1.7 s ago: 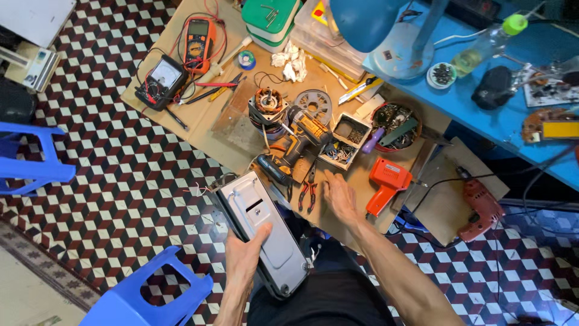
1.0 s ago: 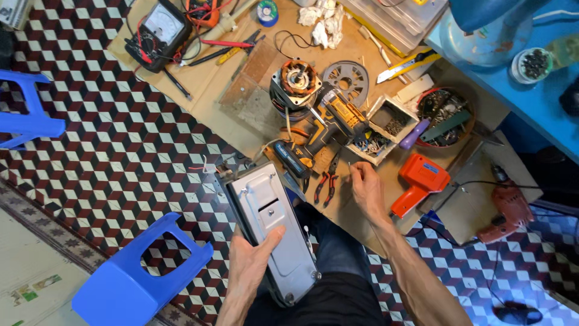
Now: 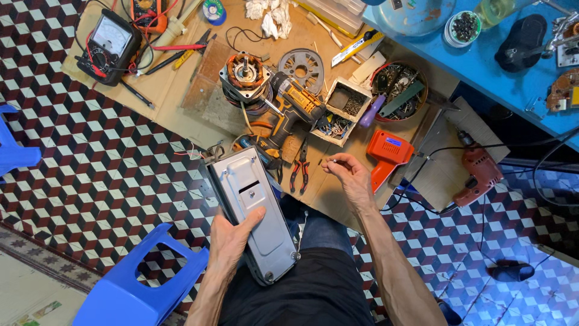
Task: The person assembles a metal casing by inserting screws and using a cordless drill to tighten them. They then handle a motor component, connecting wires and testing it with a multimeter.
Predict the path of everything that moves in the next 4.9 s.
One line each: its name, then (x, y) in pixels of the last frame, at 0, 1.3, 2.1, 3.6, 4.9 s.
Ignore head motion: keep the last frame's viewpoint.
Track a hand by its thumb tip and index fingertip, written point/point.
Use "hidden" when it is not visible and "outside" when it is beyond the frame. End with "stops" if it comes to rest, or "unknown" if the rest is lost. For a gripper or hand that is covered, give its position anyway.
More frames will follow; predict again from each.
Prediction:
silver and black metal casing: (255, 214) (253, 215) (280, 199) (201, 183) (251, 181)
yellow and black cordless drill: (286, 114) (286, 114) (286, 114) (317, 119) (373, 221)
left hand: (261, 211)/(248, 205) (260, 214)/(244, 202) (281, 195)/(267, 181) (183, 164)/(191, 153) (258, 181)/(239, 158)
right hand: (332, 164)/(331, 158) (378, 169)/(370, 167) (443, 207)/(446, 203) (300, 116)/(305, 120) (334, 241)/(340, 223)

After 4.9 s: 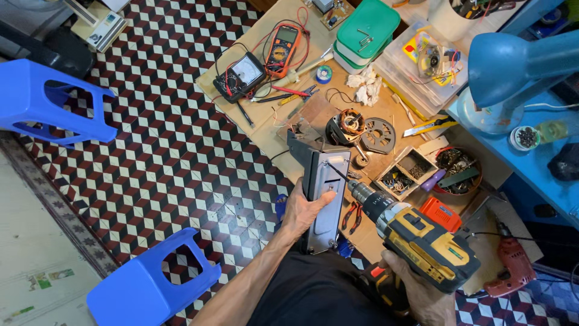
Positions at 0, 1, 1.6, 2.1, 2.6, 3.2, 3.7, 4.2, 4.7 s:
yellow and black cordless drill: (418, 251) (421, 232) (426, 225) (426, 220) (422, 216) (420, 216) (429, 224) (424, 224) (423, 221)
right hand: (389, 254)/(394, 242) (395, 237)/(396, 228) (397, 226)/(402, 225) (395, 225)/(399, 225) (393, 221)/(395, 214) (389, 220)/(394, 217) (403, 226)/(404, 213) (397, 225)/(397, 213) (395, 223)/(397, 208)

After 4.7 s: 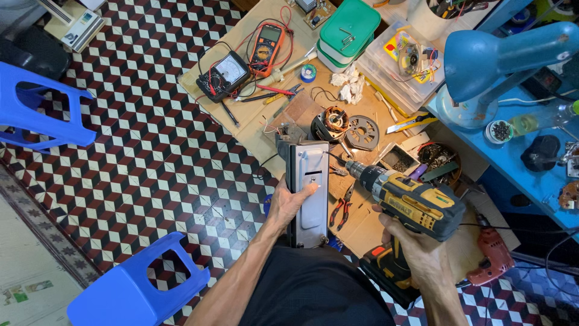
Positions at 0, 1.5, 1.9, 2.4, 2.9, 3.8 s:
yellow and black cordless drill: (410, 215) (418, 201) (423, 211) (406, 232) (403, 229) (403, 223)
right hand: (384, 218)/(385, 203) (389, 206)/(394, 199) (398, 217)/(398, 199) (382, 239)/(381, 223) (379, 236)/(379, 220) (376, 229)/(379, 230)

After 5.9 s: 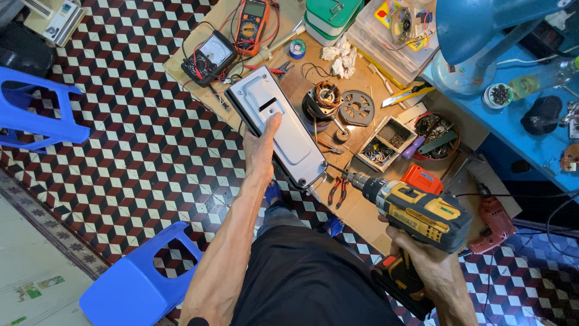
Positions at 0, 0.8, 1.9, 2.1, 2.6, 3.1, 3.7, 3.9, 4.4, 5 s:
yellow and black cordless drill: (416, 225) (410, 209) (407, 207) (406, 205) (405, 204) (406, 199) stops
left hand: (277, 118)/(268, 110) (274, 117)/(262, 111) (270, 118)/(261, 114) (271, 119)/(263, 115) (271, 120)/(263, 115) (265, 119)/(255, 114) stops
right hand: (390, 233)/(391, 216) (387, 216)/(386, 210) (381, 214)/(380, 204) (381, 211)/(379, 201) (380, 210)/(378, 199) (384, 207)/(381, 198) stops

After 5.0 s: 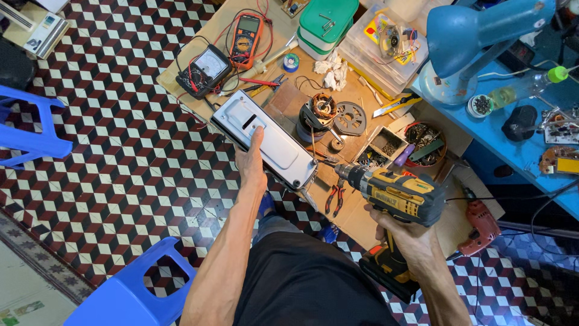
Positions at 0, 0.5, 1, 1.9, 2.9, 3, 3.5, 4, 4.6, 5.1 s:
silver and black metal casing: (264, 139) (265, 140) (261, 138) (260, 139) (260, 137) (261, 137) (264, 135) (267, 131) (276, 131) (277, 132)
yellow and black cordless drill: (397, 206) (396, 207) (392, 201) (391, 204) (382, 197) (383, 198) (384, 200) (441, 236) (403, 267) (401, 244)
left hand: (260, 132)/(247, 125) (259, 132)/(246, 126) (259, 131)/(248, 123) (259, 131)/(245, 124) (256, 128)/(250, 124) (257, 129)/(250, 124) (259, 127)/(254, 120) (262, 121)/(253, 118) (271, 124)/(263, 116) (272, 130)/(264, 121)
right hand: (374, 214)/(374, 202) (371, 214)/(371, 204) (367, 211)/(369, 205) (365, 212)/(366, 209) (359, 205)/(362, 203) (360, 205)/(363, 204) (360, 205)/(365, 207) (422, 229)/(425, 220) (399, 255)/(402, 249) (400, 235)/(404, 229)

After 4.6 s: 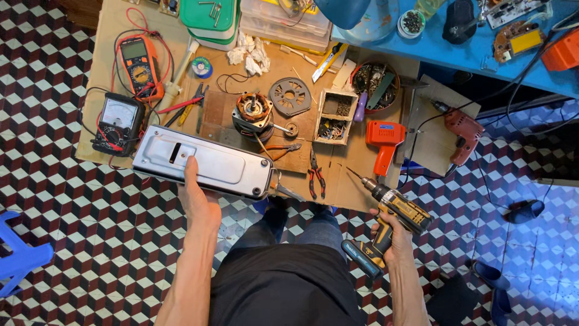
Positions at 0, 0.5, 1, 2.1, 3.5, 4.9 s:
yellow and black cordless drill: (391, 222) (381, 200) (398, 157) (389, 136) stops
left hand: (191, 162)/(184, 152) (196, 167)/(187, 157) (199, 172)/(192, 163) (197, 171)/(194, 162) (204, 165)/(201, 156) (200, 163)/(198, 155)
right hand: (382, 214)/(384, 205) (377, 193)/(378, 184) (394, 149)/(392, 141) (336, 175)/(339, 167) (272, 184)/(270, 183) (267, 182)/(282, 173)

